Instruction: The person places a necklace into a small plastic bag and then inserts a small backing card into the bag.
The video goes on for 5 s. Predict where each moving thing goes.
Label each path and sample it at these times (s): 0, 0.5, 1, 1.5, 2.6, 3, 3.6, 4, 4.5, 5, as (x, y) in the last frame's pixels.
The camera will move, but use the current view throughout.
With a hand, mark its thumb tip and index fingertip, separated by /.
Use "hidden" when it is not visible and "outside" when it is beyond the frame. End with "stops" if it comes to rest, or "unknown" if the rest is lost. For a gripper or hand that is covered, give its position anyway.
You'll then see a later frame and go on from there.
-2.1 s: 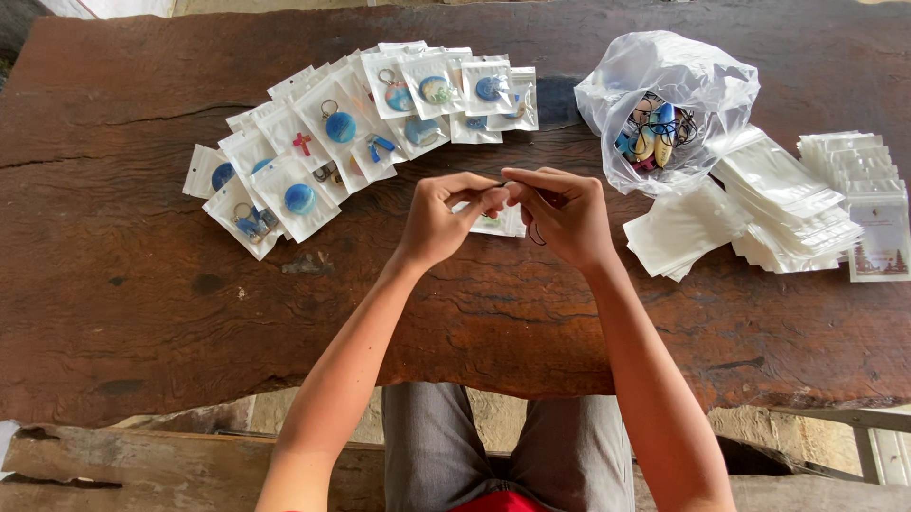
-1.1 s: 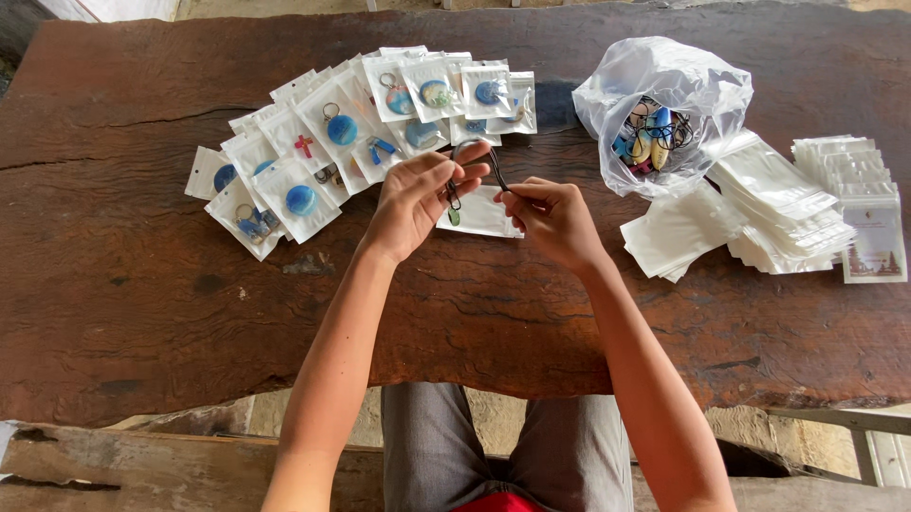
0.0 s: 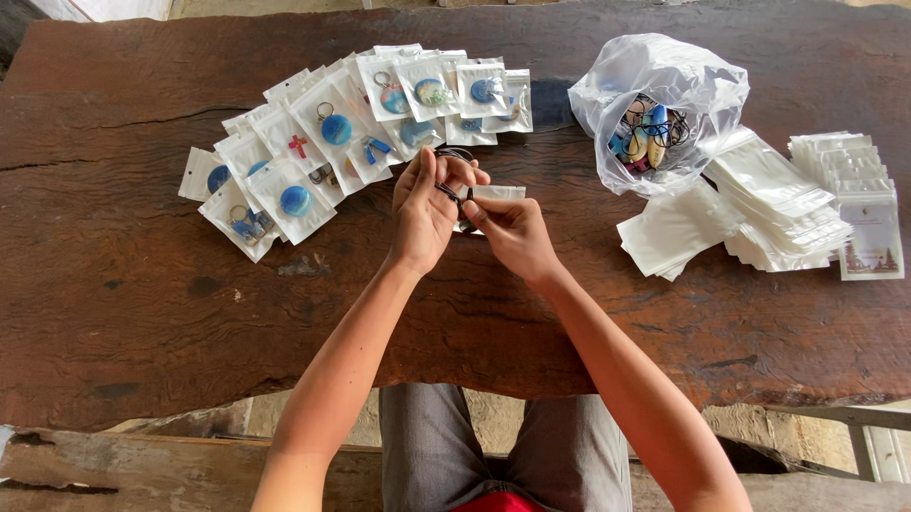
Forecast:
black cord necklace with green pendant: (454, 185) (451, 191) (459, 180) (465, 174) (475, 241) (479, 250) (495, 226) (491, 210) (476, 191) (485, 194)
left hand: (423, 152)/(438, 180) (419, 151)/(437, 170) (439, 154)/(454, 130) (463, 167)/(458, 124) (491, 225)/(496, 218) (498, 238)/(496, 231) (505, 229)/(510, 219) (491, 208)/(496, 193) (474, 169)/(477, 157) (480, 172)/(483, 161)
right hand: (473, 208)/(464, 201) (462, 220)/(453, 234) (477, 207)/(479, 234) (485, 198)/(485, 214) (500, 202)/(483, 183) (492, 215)/(484, 206) (513, 183)/(508, 183) (527, 170)/(516, 160) (497, 197)/(493, 187) (508, 193)/(491, 175)

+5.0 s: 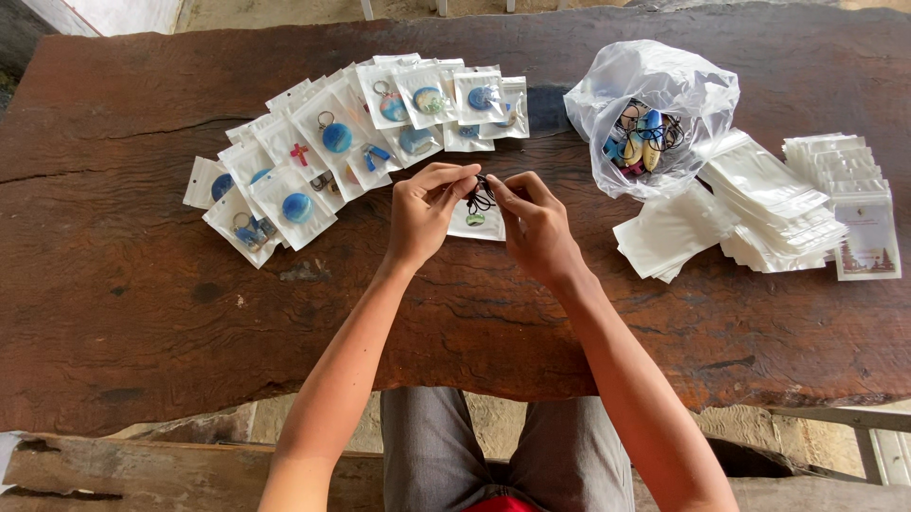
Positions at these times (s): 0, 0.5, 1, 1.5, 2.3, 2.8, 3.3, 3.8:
black cord necklace with green pendant: (480, 198) (482, 204) (477, 204) (483, 215) (484, 214) (481, 214) (485, 216) (490, 206)
left hand: (475, 177)/(477, 166) (488, 190)/(486, 173) (483, 180)/(483, 174) (487, 183)/(487, 175) (496, 191)/(491, 181) stops
right hand: (502, 197)/(486, 180) (512, 192)/(493, 174) (492, 203)/(480, 187) (486, 208)/(479, 190) (485, 210)/(483, 189) (488, 210)/(481, 189) stops

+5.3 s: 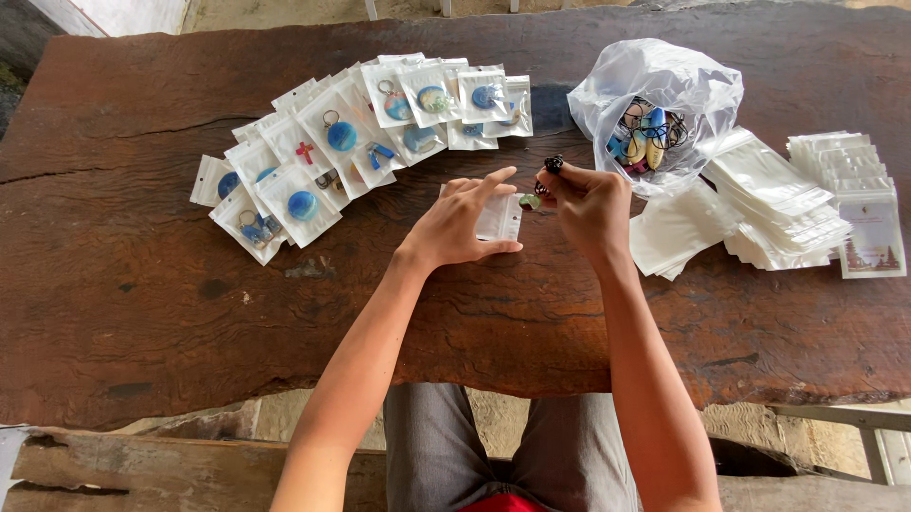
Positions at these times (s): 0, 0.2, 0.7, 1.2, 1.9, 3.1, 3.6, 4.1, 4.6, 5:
black cord necklace with green pendant: (544, 182) (547, 177) (548, 172) (528, 182) (511, 193) (508, 204) (500, 207) (497, 208) (493, 209) (487, 211)
left hand: (520, 250)/(517, 167) (515, 247)/(508, 165) (518, 236)/(497, 155) (522, 224)/(493, 152) (522, 226)/(493, 157) (518, 229)/(497, 161) stops
right hand: (543, 179)/(543, 164) (549, 170)/(551, 157) (552, 159)/(550, 156) (529, 170)/(532, 162) (513, 190)/(513, 184) (510, 201)/(510, 189) (514, 197)/(512, 191) (515, 202)/(515, 186) (514, 205)/(512, 190) (508, 207)/(503, 197)

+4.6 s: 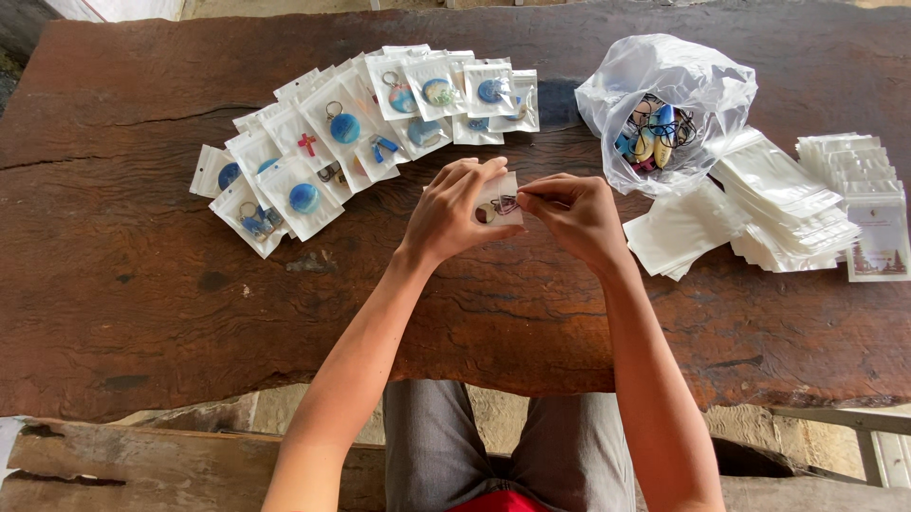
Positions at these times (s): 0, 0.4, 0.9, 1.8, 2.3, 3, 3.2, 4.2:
black cord necklace with green pendant: (501, 206) (494, 208) (503, 192) (507, 173) (501, 187) (502, 193) (504, 194) (494, 194)
small clear-front white zip bag: (485, 202) (487, 202) (493, 186) (498, 171) (492, 184) (493, 188) stops
left hand: (522, 227)/(505, 161) (524, 229)/(506, 163) (524, 225)/(474, 123) (495, 184)/(485, 162) (498, 188)/(488, 170) (497, 183)/(487, 176) (494, 182)/(490, 175) (502, 209)/(493, 187)
right hand: (523, 202)/(521, 187) (516, 204)/(511, 194) (526, 192)/(522, 180) (531, 182)/(529, 175) (530, 189)/(526, 183) (530, 193)/(523, 183) stops

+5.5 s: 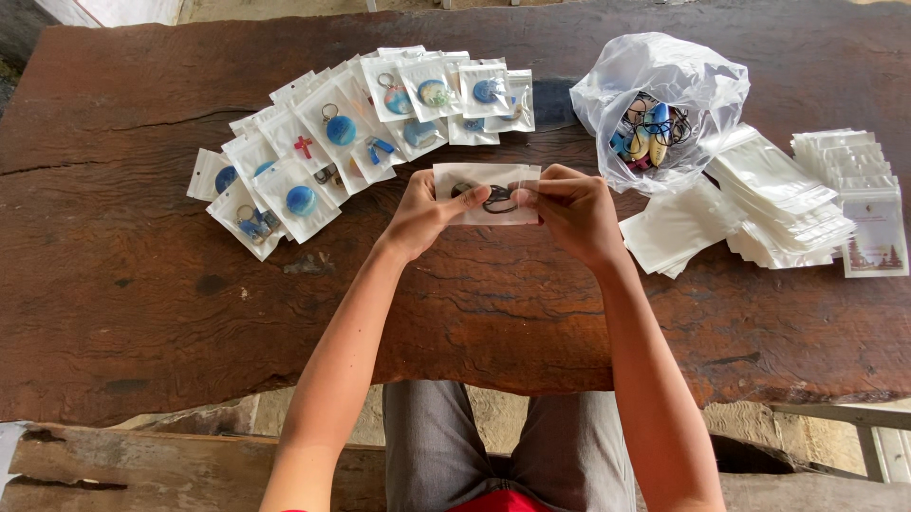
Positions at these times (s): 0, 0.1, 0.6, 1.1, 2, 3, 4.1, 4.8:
left hand: (494, 188)/(483, 193) (494, 188)/(483, 194) (491, 189)/(483, 194) (489, 186)/(481, 191) (499, 197)/(475, 210) (490, 204)/(478, 203) (508, 208)/(489, 205) (496, 196)/(479, 203)
right hand: (517, 196)/(517, 191) (518, 195)/(513, 195) (519, 192)/(516, 188) (525, 201)/(511, 185) (522, 205)/(524, 200) (528, 202)/(526, 205) (526, 199)/(521, 211) (516, 197)/(514, 187)

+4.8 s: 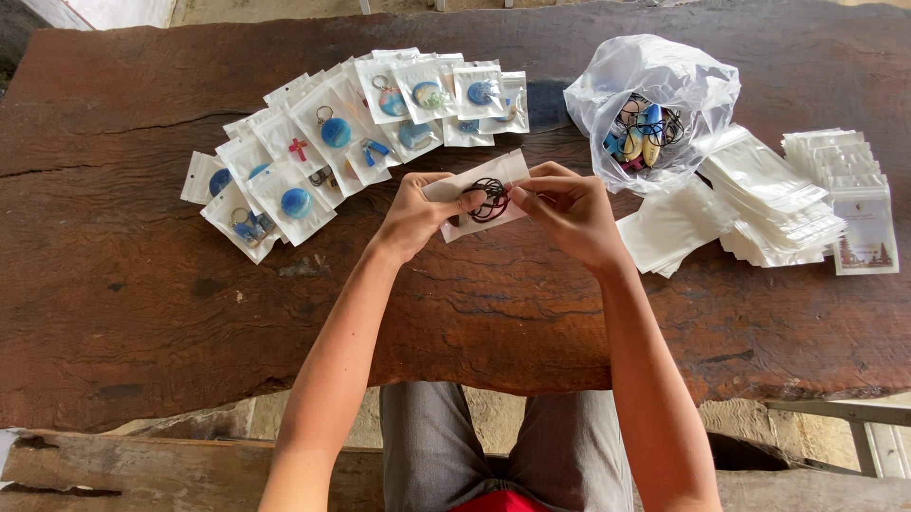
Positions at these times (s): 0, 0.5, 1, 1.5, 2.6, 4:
black cord necklace with green pendant: (484, 201) (485, 208) (483, 235) (490, 227) (496, 224) (499, 182)
small clear-front white zip bag: (480, 196) (484, 200) (478, 230) (486, 223) (494, 218) (499, 176)
left hand: (490, 198)/(473, 204) (492, 206)/(479, 206) (497, 200)/(492, 205) (495, 191)/(493, 195) (492, 188)/(487, 198) (510, 223)/(500, 204)
right hand: (511, 198)/(508, 188) (513, 194)/(510, 192) (509, 204)/(508, 210) (508, 197)/(508, 189) (500, 199)/(505, 203) (501, 180)/(513, 183)

